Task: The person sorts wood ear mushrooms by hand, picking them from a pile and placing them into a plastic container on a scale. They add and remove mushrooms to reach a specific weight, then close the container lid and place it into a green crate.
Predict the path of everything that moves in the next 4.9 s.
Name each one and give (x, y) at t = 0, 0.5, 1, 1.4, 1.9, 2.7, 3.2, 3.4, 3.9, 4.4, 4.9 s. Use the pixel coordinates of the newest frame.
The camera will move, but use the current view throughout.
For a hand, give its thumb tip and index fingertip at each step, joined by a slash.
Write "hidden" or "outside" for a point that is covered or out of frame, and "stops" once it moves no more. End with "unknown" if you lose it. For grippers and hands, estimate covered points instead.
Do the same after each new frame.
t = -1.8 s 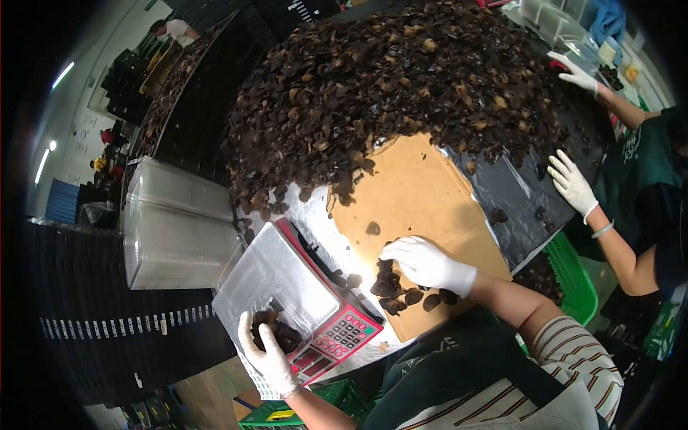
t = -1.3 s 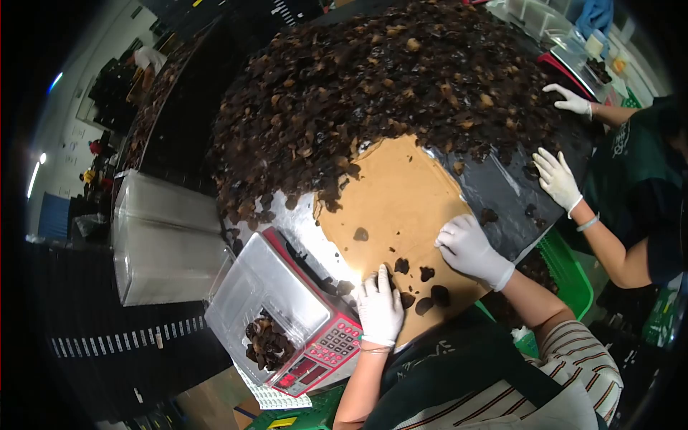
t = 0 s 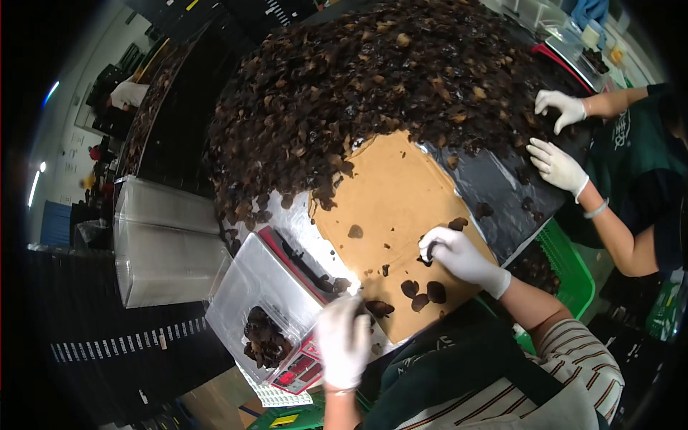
small bunch of wood ear mushrooms: (380, 309) (402, 297) (412, 305) (389, 307) (394, 298) (275, 337) (266, 336) (266, 336) hidden hidden hidden
left hand: (355, 322)/(348, 301) (405, 300)/(399, 292) (420, 305)/(410, 297) (404, 299)/(402, 299) (409, 291)/(403, 292) (285, 352)/(287, 343) (422, 299)/(369, 272) (419, 279)/(377, 259) (440, 256)/(418, 227) (480, 281)/(481, 266) (426, 249)/(404, 221)
right hand: (431, 252)/(422, 251) (431, 308)/(433, 297) (429, 288)/(429, 283) (437, 296)/(441, 283) (438, 283)/(429, 273) (423, 280)/(415, 264) (348, 247)/(346, 237) (391, 245)/(395, 240) (513, 266)/(513, 256) (508, 241)/(505, 227) (367, 100)/(364, 95)

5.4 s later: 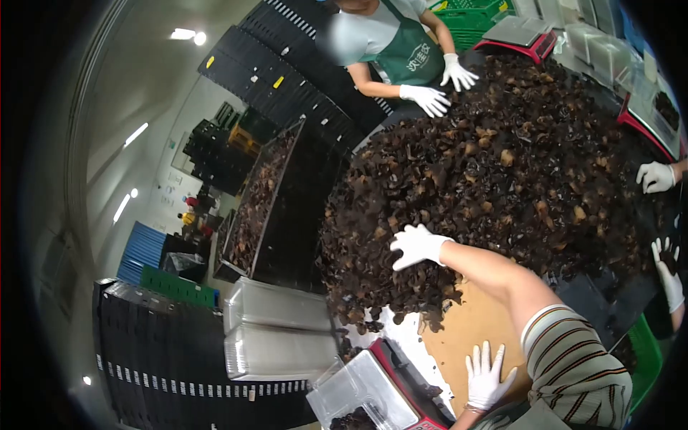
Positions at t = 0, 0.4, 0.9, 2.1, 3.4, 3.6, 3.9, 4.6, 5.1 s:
right hand: (397, 269)/(396, 250) (496, 356)/(489, 343) (352, 325)/(349, 319) (459, 305)/(456, 280) (512, 319)/(510, 305) (521, 320)/(510, 305) (564, 389)/(550, 380) (529, 407)/(525, 393) (557, 417)/(556, 410)

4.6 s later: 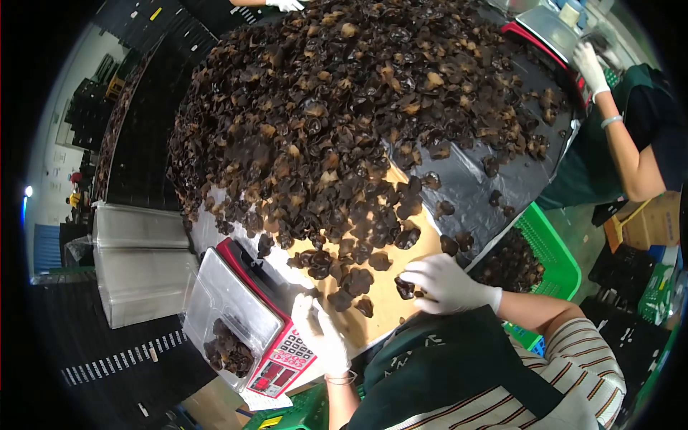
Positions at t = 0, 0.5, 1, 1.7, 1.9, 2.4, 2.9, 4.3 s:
large handful of wood ear mushrooms: (353, 290) (377, 290) (367, 297) (361, 293) (361, 293) (361, 293) (361, 293) (363, 310)
left hand: (320, 313)/(303, 295) (393, 315)/(369, 285) (364, 317)/(342, 296) (341, 274)/(328, 254) (330, 269)/(315, 250) (336, 306)/(323, 287) (348, 314)/(327, 295) (357, 309)/(347, 292)
right hand: (416, 297)/(404, 278) (459, 310)/(455, 301) (402, 296)/(389, 279) (406, 291)/(399, 277) (410, 274)/(402, 264) (413, 284)/(409, 275) (393, 274)/(383, 269) (367, 302)/(359, 290)

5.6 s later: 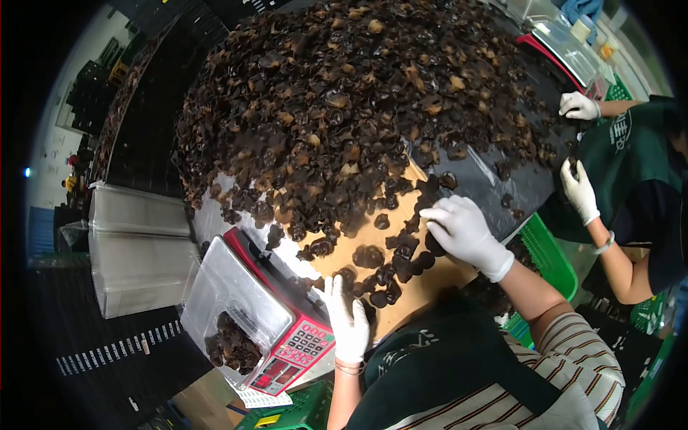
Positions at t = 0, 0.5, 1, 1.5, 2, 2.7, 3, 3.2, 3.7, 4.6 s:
left hand: (355, 303)/(338, 277) (352, 298)/(336, 273) (363, 289)/(355, 254) (360, 289)/(353, 255) (354, 291)/(344, 257) (359, 291)/(373, 265) (342, 285)/(348, 268) (339, 276)/(338, 259) (366, 265)/(361, 249) (376, 327)/(349, 301)
right hand: (430, 227)/(424, 218) (468, 265)/(460, 249) (413, 229)/(410, 199) (391, 236)/(386, 225) (445, 246)/(437, 247) (387, 240)/(381, 225) (371, 234)/(377, 228) (365, 227)/(374, 219) (447, 253)/(445, 237) (406, 264)/(412, 258)

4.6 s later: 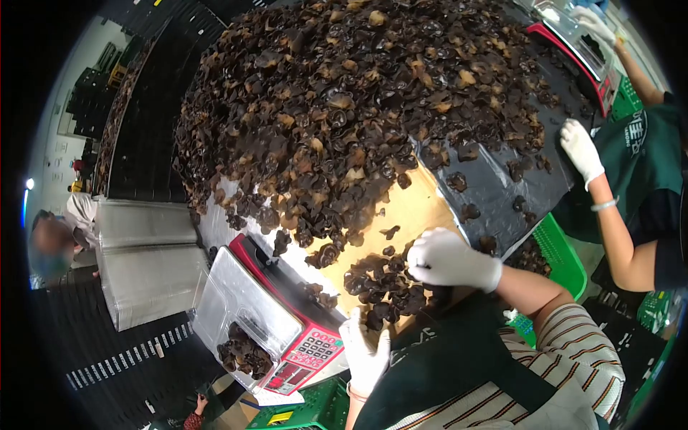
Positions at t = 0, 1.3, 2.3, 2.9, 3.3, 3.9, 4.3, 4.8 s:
large handful of wood ear mushrooms: (387, 288) (387, 288) (357, 293) (242, 389) (232, 358) (222, 370) (222, 370) hidden
left hand: (385, 333)/(357, 309) (370, 306)/(353, 287) (361, 288)/(353, 274) (277, 369)/(257, 350) (266, 355)/(225, 338) (261, 375)/(210, 353) (214, 383)/(203, 370) (270, 347)/(220, 329)
right hand: (414, 272)/(420, 266) (444, 232)/(439, 236) (411, 269)/(395, 251) (382, 263)/(377, 255) (297, 317)/(291, 310) (217, 364)/(211, 356) (331, 255)/(324, 248) (242, 341)/(215, 334)

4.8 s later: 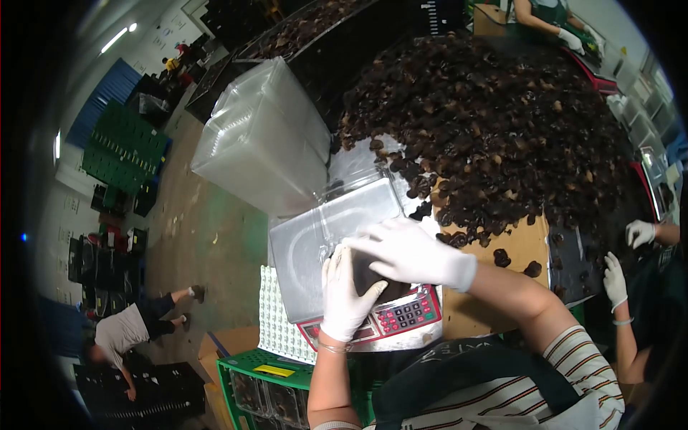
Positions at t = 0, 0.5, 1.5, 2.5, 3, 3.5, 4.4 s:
clear plastic clamshell container: (373, 266) (367, 267) (354, 267) (415, 319) (412, 336) (391, 374) (315, 411)
left hand: (380, 286)/(348, 241) (369, 287)/(331, 246) (328, 311)/(332, 304) (367, 323)/(362, 305) (363, 337)/(362, 333) (370, 394)/(340, 393) (308, 427)/outside
right hand: (375, 261)/(354, 239) (474, 218)/(469, 208) (397, 211)/(383, 194) (445, 269)/(448, 269) (440, 281)/(444, 284) (414, 321)/(422, 327) (409, 326)/(400, 319)

